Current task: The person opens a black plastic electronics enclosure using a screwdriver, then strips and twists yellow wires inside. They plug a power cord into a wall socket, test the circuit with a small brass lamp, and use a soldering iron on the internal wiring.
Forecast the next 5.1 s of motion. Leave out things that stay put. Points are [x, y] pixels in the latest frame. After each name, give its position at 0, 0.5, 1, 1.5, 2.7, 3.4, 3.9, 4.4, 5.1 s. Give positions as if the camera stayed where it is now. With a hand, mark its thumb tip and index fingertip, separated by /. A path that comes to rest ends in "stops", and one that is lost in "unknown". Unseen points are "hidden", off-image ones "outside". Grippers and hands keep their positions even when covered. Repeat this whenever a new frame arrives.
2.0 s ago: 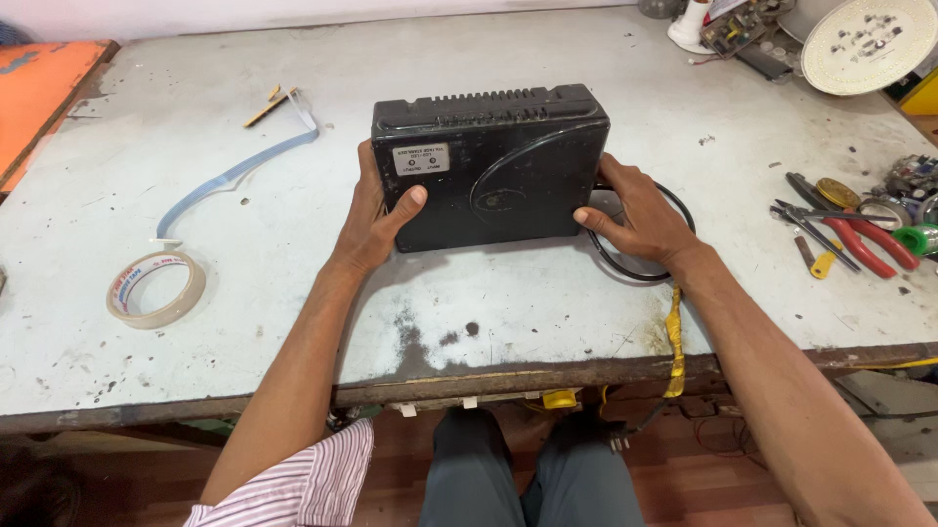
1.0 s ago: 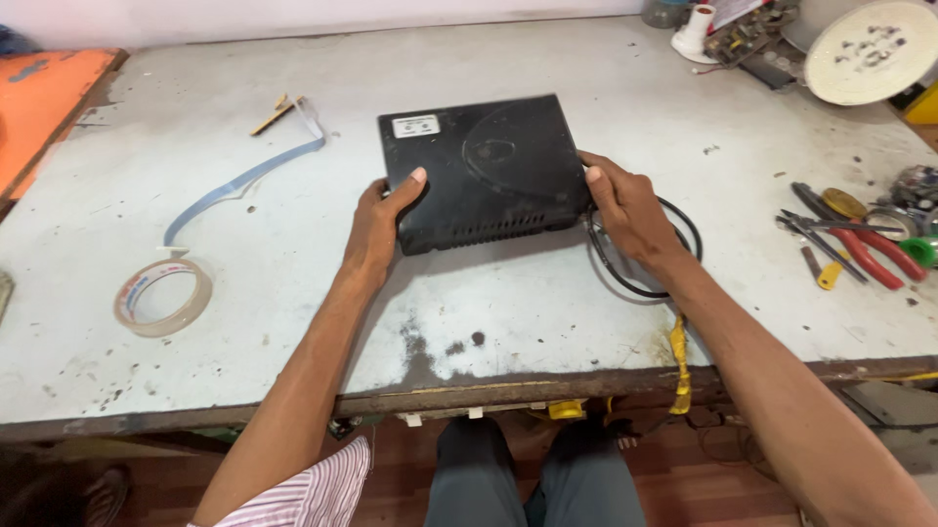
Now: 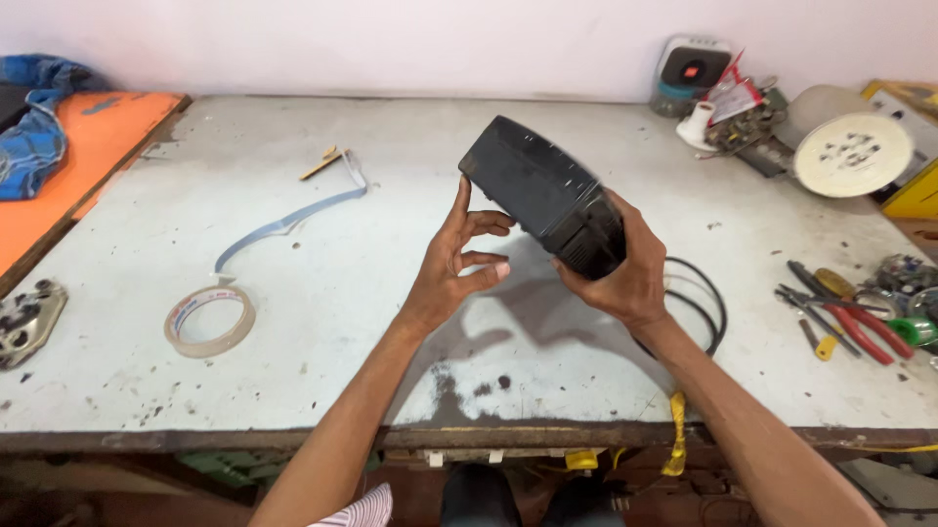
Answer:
black plastic electronics enclosure with transformer, yellow wires and cord: [545, 198] [536, 216] [556, 219] [549, 245] [516, 266] [513, 267] [507, 264] [502, 261] [502, 258]
wooden tool drawer: hidden hidden hidden hidden [777, 456] [807, 492] outside outside outside
left hand: [509, 269]/[465, 175] [487, 237]/[489, 211] [493, 247]/[493, 219] [434, 200]/[460, 200] [437, 233]/[420, 281] [430, 241]/[414, 276] unknown
right hand: [559, 260]/[605, 189] [582, 212]/[569, 213] [608, 208]/[576, 213] [596, 210]/[575, 225] [774, 490]/[775, 477] outside outside outside outside

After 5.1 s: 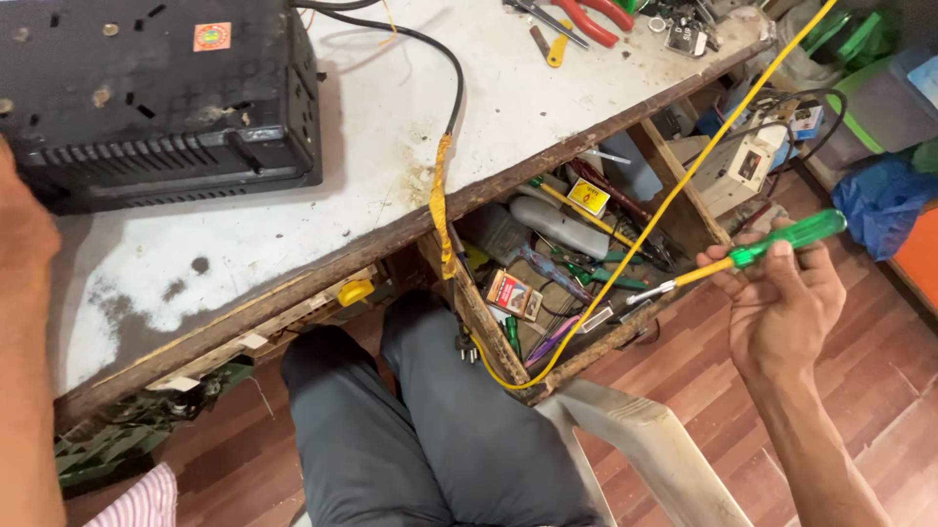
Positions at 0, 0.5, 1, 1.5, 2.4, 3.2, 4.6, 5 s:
black plastic electronics enclosure with transformer, yellow wires and cord: [158, 95] [188, 94] [179, 93] [172, 96] [183, 93] [181, 83] stops
green screwdriver with yellow-sleeved shaft: [747, 255] [573, 242] stops
green screwdriver with bare metal shaft: [511, 335] [511, 335] [555, 284] [597, 207] hidden outside [143, 2] outside
red and white matchbox: [514, 296] [514, 296] [522, 242] stops
left hand: [15, 125]/[69, 141] [14, 120]/[50, 169] [6, 125]/[57, 178] outside/[52, 178] [12, 34]/[38, 15] [7, 25]/[19, 9] stops
right hand: [781, 243]/[779, 224] [560, 311]/[557, 303] [552, 284]/[544, 274] [622, 194]/[602, 207] [556, 265]/[550, 271] outside outside outside

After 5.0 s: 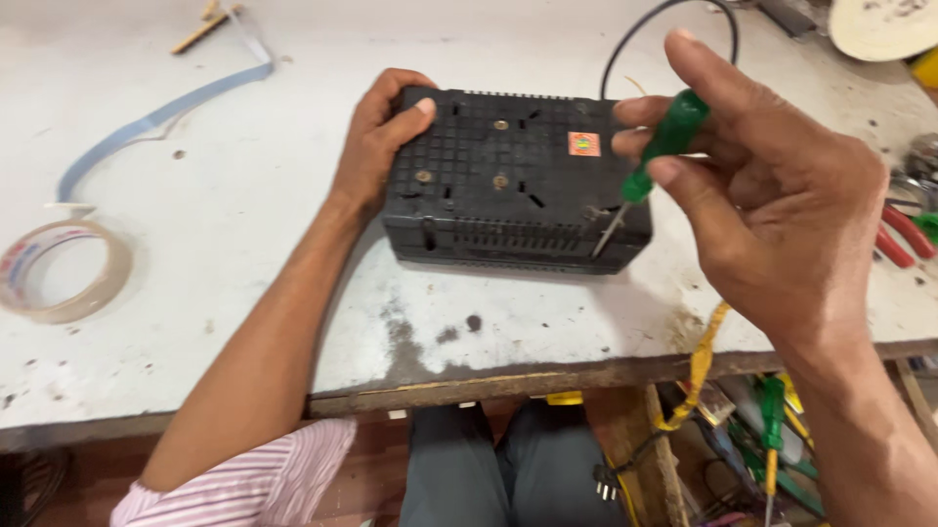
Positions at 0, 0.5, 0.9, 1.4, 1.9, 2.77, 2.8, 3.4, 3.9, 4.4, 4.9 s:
black plastic electronics enclosure with transformer, yellow wires and cord: [517, 179] [530, 187] [535, 186] [519, 188] [531, 199] [533, 213] [532, 212] [517, 190] [518, 157] [515, 140] [504, 139]
black plastic enclosure lid: hidden hidden hidden hidden hidden hidden hidden hidden [402, 170] [430, 182] [433, 176]
green screwdriver with bare metal shaft: [648, 168] [734, 192] [701, 162] hidden hidden [701, 153] stops
left hand: [430, 106]/[433, 96] [432, 111]/[430, 97] [438, 114]/[438, 131] [429, 98]/[432, 113] [417, 106]/[431, 104] [435, 186]/[380, 47] [432, 185]/[378, 47] [389, 140]/[369, 20] [386, 100]/[382, 4] [401, 203]/outside [449, 167]/outside
right hand: [651, 164]/[674, 56] [805, 159]/[759, 145] [711, 167]/[681, 142] [564, 273]/[590, 129] [564, 311]/[609, 171] [549, 300]/[587, 206] [548, 301]/[582, 205] [509, 292]/[463, 133] [524, 273]/[525, 57] [512, 214]/[525, 26] [506, 182]/[533, 8]

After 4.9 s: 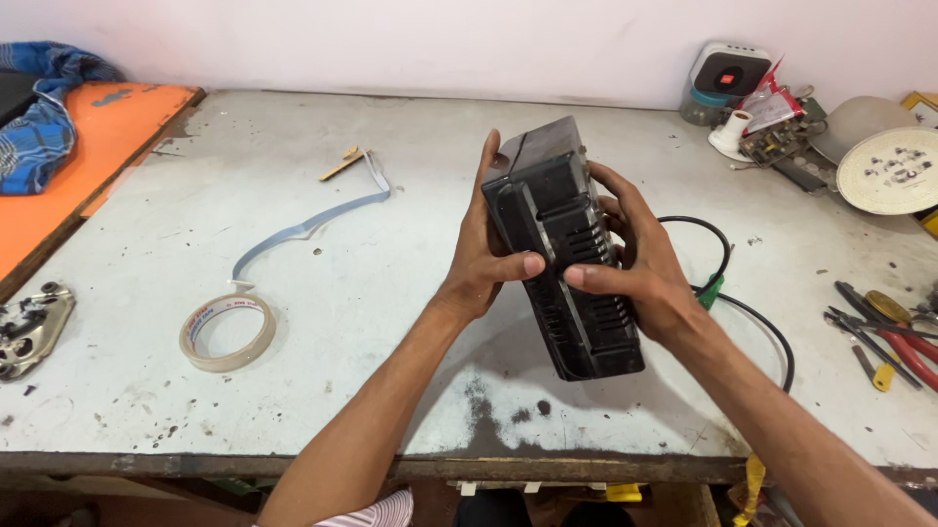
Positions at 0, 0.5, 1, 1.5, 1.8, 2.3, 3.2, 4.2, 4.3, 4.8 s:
black plastic electronics enclosure with transformer, yellow wires and cord: [575, 249] [585, 263] [633, 223] [663, 237] [660, 245] [639, 249] [593, 248] [594, 254] stops
black plastic enclosure lid: [528, 271] [490, 246] [460, 228] [430, 229] [443, 242] [445, 242] [442, 222] stops
left hand: [541, 265]/[492, 136] [475, 198]/[482, 156] [410, 161]/[469, 176] [353, 166]/[405, 171] [391, 191]/[382, 197] [404, 195]/[364, 178] [511, 224]/[537, 220] [522, 237]/[521, 211] stops
right hand: [579, 277]/[592, 167] [590, 265]/[576, 191] [717, 181]/[663, 186] [720, 206]/[673, 204] [697, 231]/[657, 230] [658, 249]/[624, 251] [652, 225]/[623, 225] [660, 230]/[624, 232] stops

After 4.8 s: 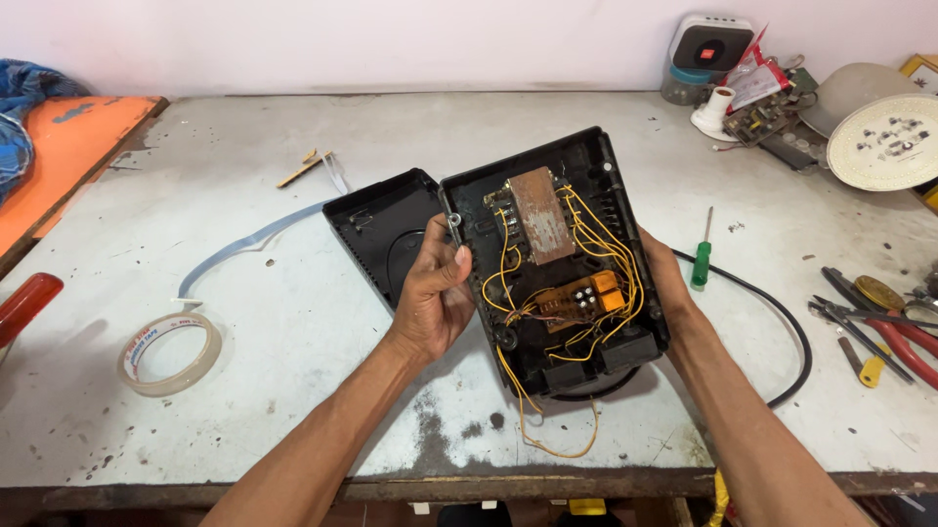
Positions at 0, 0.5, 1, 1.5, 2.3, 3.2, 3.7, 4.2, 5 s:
left hand: [470, 246]/[469, 213] [471, 246]/[469, 215] [468, 247]/[468, 216] [465, 248]/[461, 218] [469, 246]/[465, 219] [467, 249]/[467, 220] [470, 250]/[465, 220] [470, 259]/[458, 213] [471, 266]/[459, 210]
right hand: [628, 226]/[594, 228] [627, 226]/[594, 228] [627, 207]/[587, 227] [584, 252]/[584, 219] [594, 262]/[581, 245] [599, 246]/[593, 226] [600, 258]/[597, 247] [610, 249]/[604, 234] [604, 243]/[601, 221]

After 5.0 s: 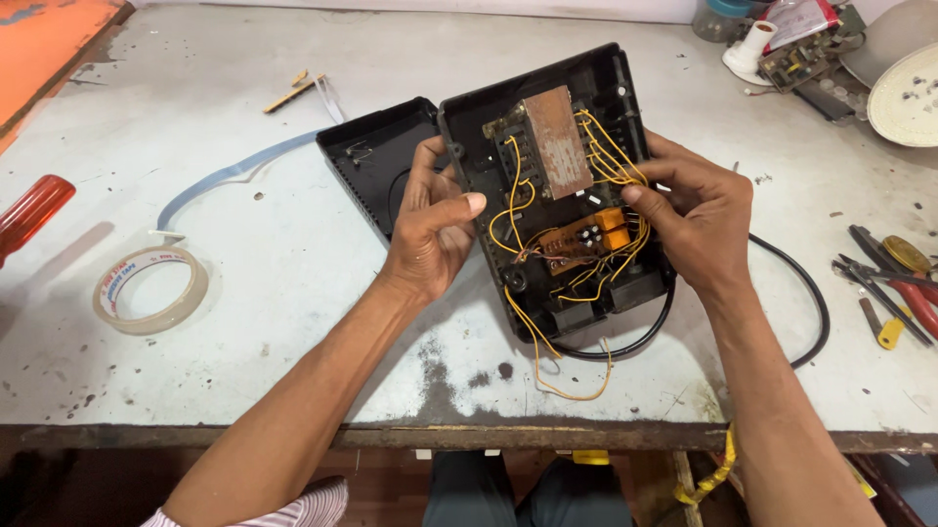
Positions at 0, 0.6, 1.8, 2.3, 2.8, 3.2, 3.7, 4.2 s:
black plastic electronics enclosure with transformer, yellow wires and cord: [557, 190] [546, 193] [547, 189] [545, 197] [540, 203] [567, 210] [587, 237] [591, 246]
left hand: [476, 204]/[465, 140] [478, 198]/[460, 144] [464, 202]/[455, 145] [465, 200]/[455, 148] [471, 192]/[453, 152] [495, 192]/[465, 154] [538, 200]/[513, 190] [541, 202]/[525, 211]
right hand: [624, 186]/[624, 161] [540, 268]/[533, 239] [580, 276]/[645, 105] [582, 246]/[626, 137] [601, 241]/[613, 250] [569, 327]/[574, 311] [667, 276]/[638, 251] [668, 285]/[654, 257]

